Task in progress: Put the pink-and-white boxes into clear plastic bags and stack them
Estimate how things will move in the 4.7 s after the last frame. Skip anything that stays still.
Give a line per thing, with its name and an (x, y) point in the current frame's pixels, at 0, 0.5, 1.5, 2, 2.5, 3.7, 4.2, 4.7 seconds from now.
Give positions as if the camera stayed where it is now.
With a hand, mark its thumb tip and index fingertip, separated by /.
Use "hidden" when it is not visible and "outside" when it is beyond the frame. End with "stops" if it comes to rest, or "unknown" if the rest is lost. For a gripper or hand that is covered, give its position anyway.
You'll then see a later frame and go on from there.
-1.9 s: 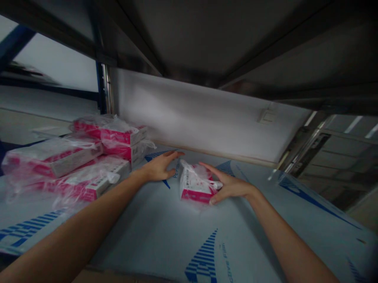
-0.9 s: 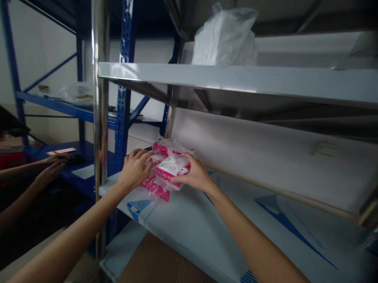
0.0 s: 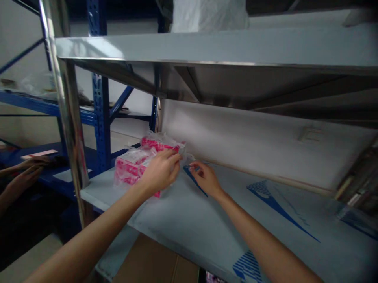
left hand: (177, 163)/(181, 162) (221, 178)/(218, 180) (242, 188)/(245, 179) (244, 189)/(239, 167) (243, 187)/(248, 174) (246, 171)/(241, 197) (247, 172)/(241, 193) (247, 171)/(244, 193)
right hand: (190, 170)/(188, 167) (232, 183)/(231, 186) (225, 192)/(215, 178) (225, 188)/(217, 174) (225, 190)/(218, 173) (243, 169)/(238, 193) unknown

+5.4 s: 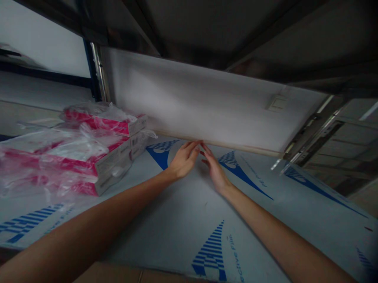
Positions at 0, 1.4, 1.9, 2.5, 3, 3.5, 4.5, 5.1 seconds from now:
pink-and-white box: (92, 158) (77, 156) (88, 140) (191, 155) (202, 161) stops
clear plastic bag: (89, 148) (78, 147) (94, 130) (191, 149) (202, 154) stops
left hand: (198, 149)/(203, 144) (175, 148)/(175, 150) unknown
right hand: (205, 153)/(199, 145) (77, 148)/(95, 146) (111, 115)/(115, 123) (199, 140)/(198, 143) (205, 152)/(203, 146) (206, 157)/(202, 151) stops

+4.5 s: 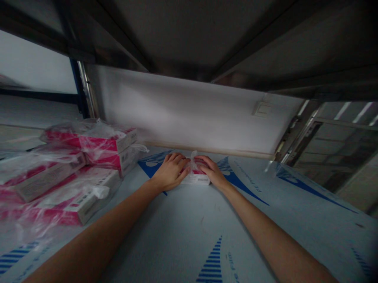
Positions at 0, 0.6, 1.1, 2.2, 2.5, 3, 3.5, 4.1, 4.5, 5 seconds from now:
clear plastic bag: (194, 164) (194, 162) (192, 164) (192, 167) (193, 166) (193, 166) (195, 165) (202, 165) (198, 168) (186, 180)
left hand: (189, 168)/(192, 162) (189, 170)/(192, 162) (189, 169)/(190, 165) (190, 168)/(192, 163) (191, 169)/(189, 165) (191, 163)/(189, 163) (190, 162)/(182, 165) (202, 180)/(200, 176) (180, 166)/(175, 167) (187, 180)/(191, 174)
right hand: (199, 167)/(194, 158) (199, 167)/(194, 159) (200, 165)/(190, 158) (198, 166)/(194, 164) (200, 166)/(199, 163) (194, 170)/(189, 159) (205, 156)/(212, 157) (223, 144)/(216, 151) (203, 153)/(203, 162) (185, 178)/(193, 179)

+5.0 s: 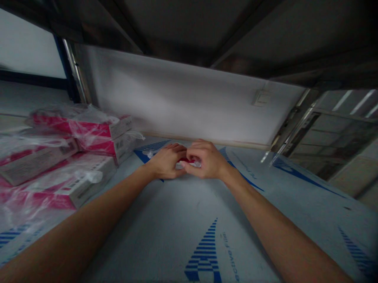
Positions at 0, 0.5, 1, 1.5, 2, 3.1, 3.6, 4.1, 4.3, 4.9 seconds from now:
pink-and-white box: (186, 161) (185, 159) (190, 160) (192, 159) (193, 160) (196, 156) (220, 133) (227, 153) (226, 154) (242, 155)
clear plastic bag: (183, 166) (184, 146) (184, 146) (187, 145) (191, 147) (202, 172) (197, 159) (194, 156) (194, 156) (189, 157)
left hand: (184, 167)/(188, 161) (188, 166)/(188, 150) (190, 167)/(191, 152) (191, 165)/(195, 154) (192, 165)/(189, 150) (190, 177)/(191, 136) (188, 170)/(189, 157) (186, 165)/(181, 154) (191, 168)/(184, 152) (175, 151)/(182, 133)
right hand: (182, 163)/(191, 165) (193, 154)/(189, 151) (202, 155)/(196, 152) (204, 160)/(198, 148) (201, 163)/(192, 151) (202, 150)/(201, 141) (229, 130)/(227, 131) (233, 144)/(238, 145) (232, 146)/(238, 146) (197, 154)/(197, 146)

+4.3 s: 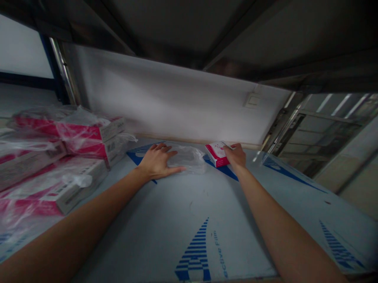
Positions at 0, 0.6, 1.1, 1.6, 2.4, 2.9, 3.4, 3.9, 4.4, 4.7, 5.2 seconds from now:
pink-and-white box: (218, 155) (228, 157) stops
clear plastic bag: (187, 159) (183, 158) (180, 157) (188, 191) (186, 177) (192, 162) (183, 151) (183, 149) (183, 154) (182, 157) (176, 166)
left hand: (184, 169)/(178, 153) (169, 153)/(176, 135) (159, 146)/(161, 141) (180, 157)/(177, 154) (165, 150)/(167, 145) (171, 146)/(165, 145) (148, 134)/(145, 134) (148, 135)/(151, 135) (152, 136)/(151, 138) (167, 137)/(170, 139) (175, 147)/(172, 146)
right hand: (224, 147)/(231, 147) (190, 155)/(190, 148) (195, 147)/(193, 143) (191, 146)/(190, 145) (187, 157)/(180, 150) (203, 141)/(201, 144) (201, 152)/(199, 143) (204, 144)/(205, 145) (201, 154)/(201, 149) (197, 165)/(196, 154) (196, 150)/(193, 145)

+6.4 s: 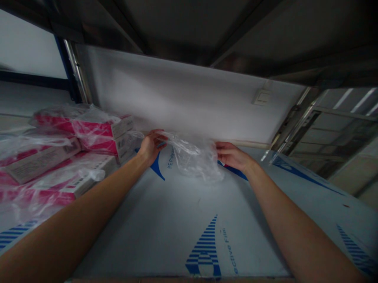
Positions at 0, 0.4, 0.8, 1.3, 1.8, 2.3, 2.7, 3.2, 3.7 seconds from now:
clear plastic bag: (194, 157) (193, 160) (190, 157) (199, 162) (201, 157) (189, 150) (192, 148) (188, 147) (187, 144)
left hand: (161, 135)/(162, 132) (160, 136)/(159, 134) (157, 135)/(158, 133) (189, 153)/(184, 147) (193, 161)/(192, 139) (183, 146)/(179, 138) (186, 154)/(184, 137) (172, 146)/(174, 139) (165, 141)/(166, 138)
right hand: (216, 152)/(213, 146) (216, 144)/(215, 149) (204, 146)/(207, 140) (204, 149)/(206, 140) (204, 150)/(206, 142) (194, 151)/(194, 139) (203, 149)/(197, 138) (206, 150)/(199, 139) (211, 149)/(205, 142)

